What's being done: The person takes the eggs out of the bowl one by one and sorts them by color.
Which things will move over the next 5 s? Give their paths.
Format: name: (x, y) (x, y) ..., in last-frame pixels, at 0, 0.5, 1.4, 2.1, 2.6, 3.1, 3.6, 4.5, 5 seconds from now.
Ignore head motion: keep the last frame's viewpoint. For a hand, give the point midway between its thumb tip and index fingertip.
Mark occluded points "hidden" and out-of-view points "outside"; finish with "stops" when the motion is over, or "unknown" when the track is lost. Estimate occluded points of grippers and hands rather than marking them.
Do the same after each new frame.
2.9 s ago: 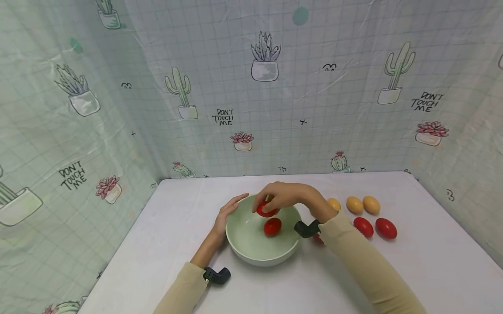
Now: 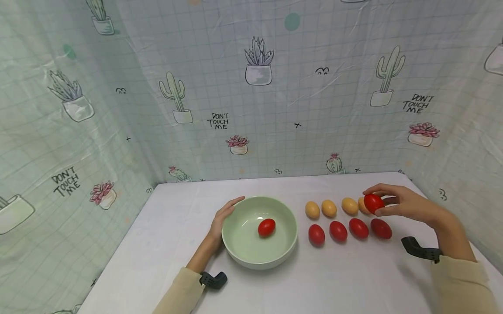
red egg: (374, 203) (396, 209) (404, 224) stops
right hand: (368, 205) (391, 209) (402, 222) (402, 223) (401, 222) (403, 217) (383, 203) (333, 202) (317, 206)

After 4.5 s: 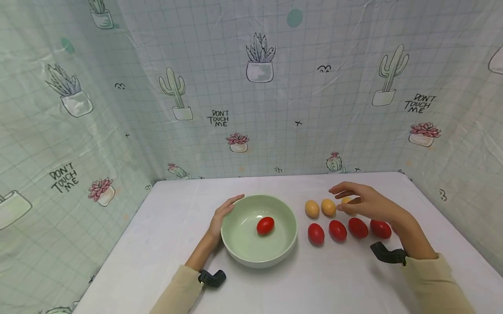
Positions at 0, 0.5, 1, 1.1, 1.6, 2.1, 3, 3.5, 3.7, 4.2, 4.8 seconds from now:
red egg: (266, 225) (266, 225) (266, 225) (266, 225) (266, 225) (266, 225) (264, 227) (263, 228) (263, 225) (265, 217) (270, 213)
right hand: (333, 202) (317, 206) (291, 208) (284, 208) (259, 216) (256, 221) (260, 228) (260, 231) (259, 229) (257, 220) (266, 219)

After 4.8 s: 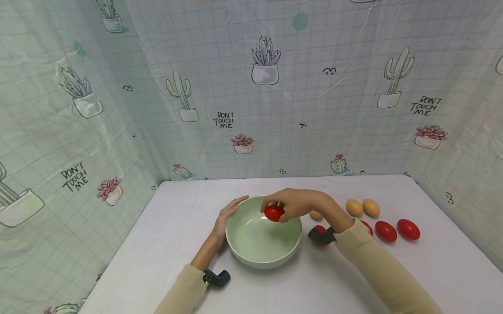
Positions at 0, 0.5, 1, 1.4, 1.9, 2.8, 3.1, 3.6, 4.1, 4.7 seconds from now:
red egg: (274, 213) (288, 209) (311, 206) (332, 204) (352, 205) (382, 207) (389, 205) (402, 205) (419, 211) (429, 222)
right hand: (270, 219) (284, 215) (306, 210) (326, 208) (346, 209) (374, 207) (383, 206) (396, 206) (413, 209) (425, 220)

